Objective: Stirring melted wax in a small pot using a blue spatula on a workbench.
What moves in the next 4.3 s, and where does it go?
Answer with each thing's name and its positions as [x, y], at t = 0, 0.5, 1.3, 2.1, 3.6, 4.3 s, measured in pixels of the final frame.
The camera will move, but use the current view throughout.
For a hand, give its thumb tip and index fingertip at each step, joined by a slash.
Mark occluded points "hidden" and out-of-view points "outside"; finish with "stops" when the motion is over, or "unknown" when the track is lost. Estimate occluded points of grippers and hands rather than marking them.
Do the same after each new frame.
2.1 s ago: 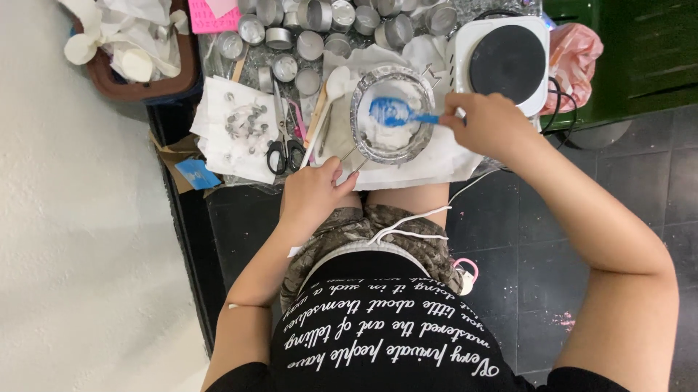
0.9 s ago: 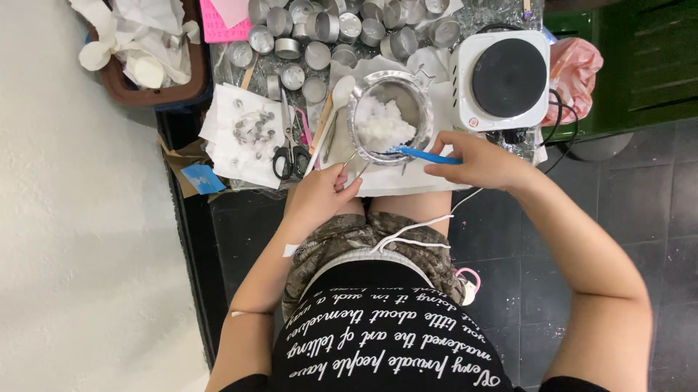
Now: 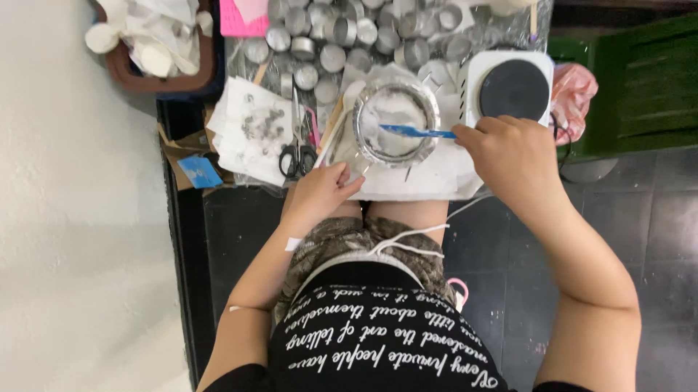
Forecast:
blue spatula: [432, 134] [440, 139] [434, 166] [434, 134] [429, 141] [441, 103]
small metal pot with wire handle: [396, 122] [401, 135] [389, 130] [397, 130] [395, 127] [401, 129]
right hand: [458, 144]/[458, 138] [466, 153]/[462, 143] [448, 181]/[439, 174] [468, 144]/[452, 130] [453, 166]/[451, 149] [475, 119]/[446, 102]

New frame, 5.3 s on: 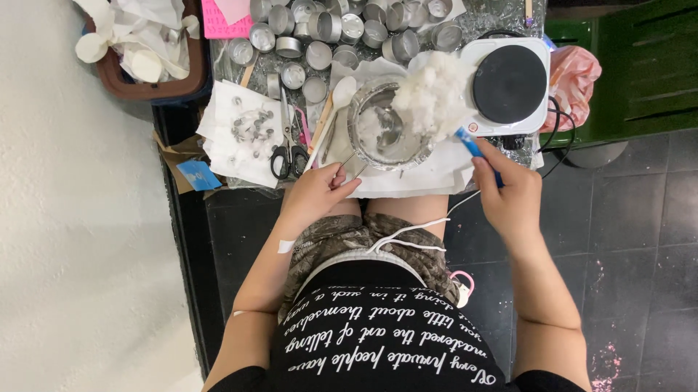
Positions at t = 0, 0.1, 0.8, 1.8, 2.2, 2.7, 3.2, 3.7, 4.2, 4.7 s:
blue spatula: [464, 136] [458, 134] [415, 146] [423, 163] [436, 132] [428, 156] [437, 110] [408, 166] [411, 155] [411, 141]
left hand: [357, 185]/[333, 188] [357, 185]/[333, 188] [355, 183]/[332, 183] [353, 179]/[330, 180] [355, 178]/[331, 183] [354, 177]/[331, 177] [357, 172]/[335, 171] [368, 181]/[351, 181] [354, 180]/[334, 181] [352, 179]/[328, 184]
right hand: [471, 162]/[468, 146] [471, 154]/[474, 137] [460, 159]/[426, 139] [445, 179]/[431, 178] [466, 167]/[470, 147] [457, 167]/[448, 149] [462, 124]/[457, 114] [424, 181]/[411, 175] [427, 185]/[420, 183] [429, 152]/[429, 146]

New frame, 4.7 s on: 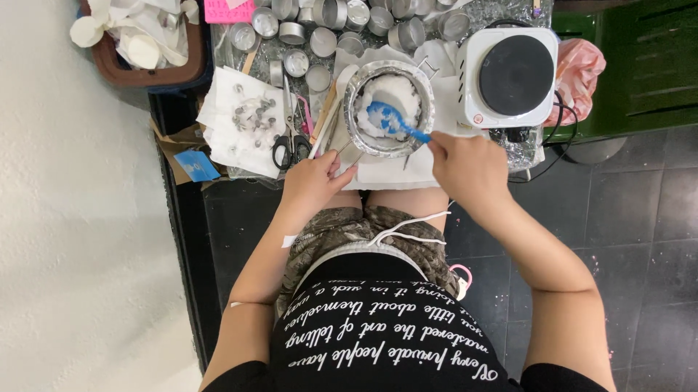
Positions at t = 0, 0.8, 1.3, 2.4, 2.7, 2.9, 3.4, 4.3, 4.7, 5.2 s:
blue spatula: [416, 133] [437, 120] [428, 122] [408, 160] [411, 154] [424, 146] [423, 121] [420, 102] stops
small metal pot with wire handle: [388, 108] [393, 116] [394, 115] [396, 115] [393, 112] [389, 109] [387, 104] [371, 92] stops
left hand: [355, 171]/[331, 175] [357, 176]/[333, 179] [357, 177]/[335, 176] [359, 175]/[337, 176] [356, 174]/[332, 175] [355, 173]/[331, 176] [351, 163]/[326, 169] [346, 158]/[322, 165] [349, 159]/[325, 167] [357, 170]/[342, 148]
right hand: [433, 144]/[434, 138] [472, 145]/[456, 131] [467, 145]/[448, 125] [424, 171]/[421, 168] [435, 173]/[429, 172] [445, 174]/[450, 167] [435, 130]/[445, 127] [402, 158]/[410, 137] [404, 151]/[410, 147] [401, 118]/[412, 119]

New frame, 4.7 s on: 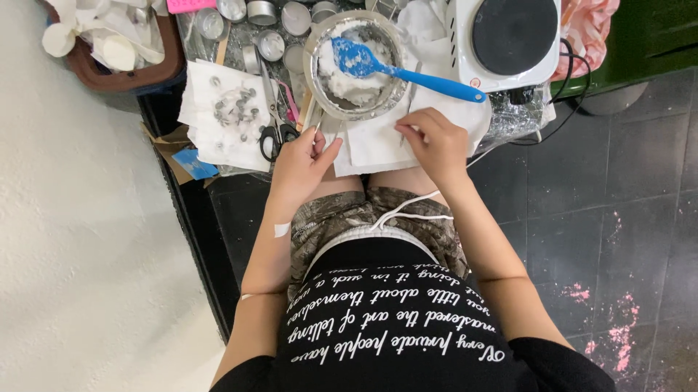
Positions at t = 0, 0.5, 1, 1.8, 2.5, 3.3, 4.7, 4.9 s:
left hand: [340, 144]/[316, 155] [348, 155]/[327, 134] [353, 142]/[354, 127] [388, 148]/[385, 134] [408, 150]/[408, 132] [403, 136]/[400, 135] [365, 173]/[366, 156] [359, 155]/[358, 128]
right hand: [398, 127]/[403, 122] [388, 93]/[400, 92] [423, 114]/[419, 101] [407, 136]/[409, 134] [414, 130]/[420, 120] [424, 125]/[428, 122] [382, 116]/[366, 100] [401, 131]/[405, 118]

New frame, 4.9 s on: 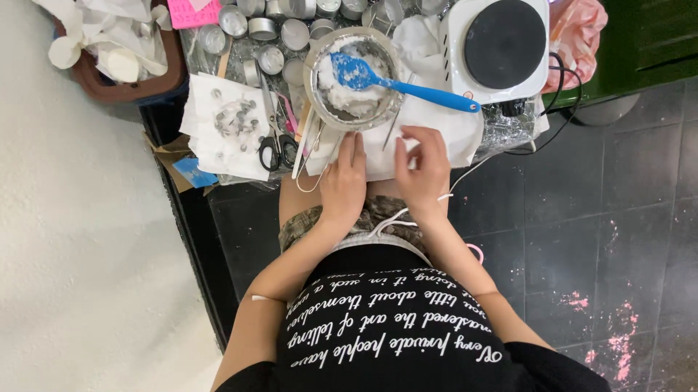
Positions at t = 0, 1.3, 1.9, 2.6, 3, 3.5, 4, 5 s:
thin metal tool: [394, 123] [405, 156] [342, 114] [341, 115] [338, 113] [339, 110] [342, 113] [347, 110]
left hand: [358, 162]/[358, 136] [372, 188]/[368, 183] [327, 155]/[321, 150] stops
right hand: [399, 139]/[402, 127] [429, 155]/[432, 153] [400, 127]/[393, 121] [400, 133]/[409, 106] [402, 118]/[408, 96] [427, 133]/[431, 108] [415, 134]/[428, 104] [397, 141]/[419, 111]

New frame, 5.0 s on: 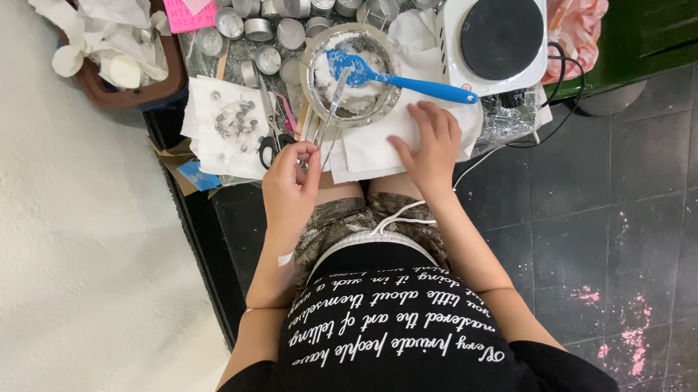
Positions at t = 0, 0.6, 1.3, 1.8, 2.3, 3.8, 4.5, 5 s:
thin metal tool: [333, 109] [333, 110] [321, 109] [266, 112] [267, 112] [310, 103] stops
left hand: [319, 155]/[313, 150] [319, 157]/[313, 152] [308, 155]/[303, 149] [302, 155]/[296, 151] [291, 152]/[286, 147] [298, 152]/[294, 148] stops
right hand: [392, 138]/[412, 107] [382, 120]/[389, 115] [397, 109]/[400, 107] [393, 120]/[405, 123] [403, 124]/[381, 88] [383, 118]/[389, 112] [393, 116]/[398, 114] [396, 132]/[400, 126]

